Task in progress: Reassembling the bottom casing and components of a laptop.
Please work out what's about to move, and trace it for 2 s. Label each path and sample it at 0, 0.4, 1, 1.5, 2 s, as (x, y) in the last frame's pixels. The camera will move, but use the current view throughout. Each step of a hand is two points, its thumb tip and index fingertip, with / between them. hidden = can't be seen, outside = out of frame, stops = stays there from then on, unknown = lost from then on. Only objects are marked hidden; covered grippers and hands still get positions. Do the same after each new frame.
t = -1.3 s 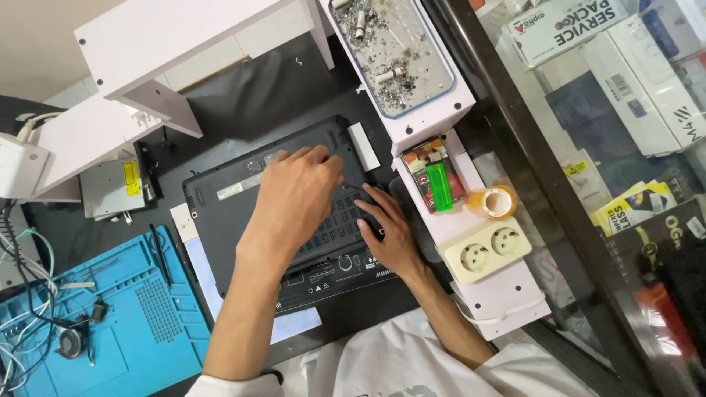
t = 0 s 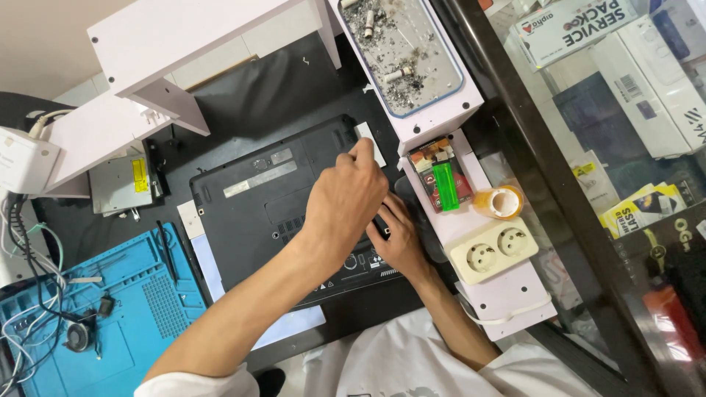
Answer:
small screwdriver: hidden hidden hidden (325, 198) (284, 226)
left hand: (358, 184)/(357, 175) (354, 186)/(356, 175) (349, 185)/(348, 176) (316, 199)/(303, 195) (270, 227)/(257, 236)
right hand: (367, 223)/(370, 200) (367, 222)/(370, 202) (365, 221)/(366, 202) (361, 210)/(366, 189) (358, 190)/(364, 188)

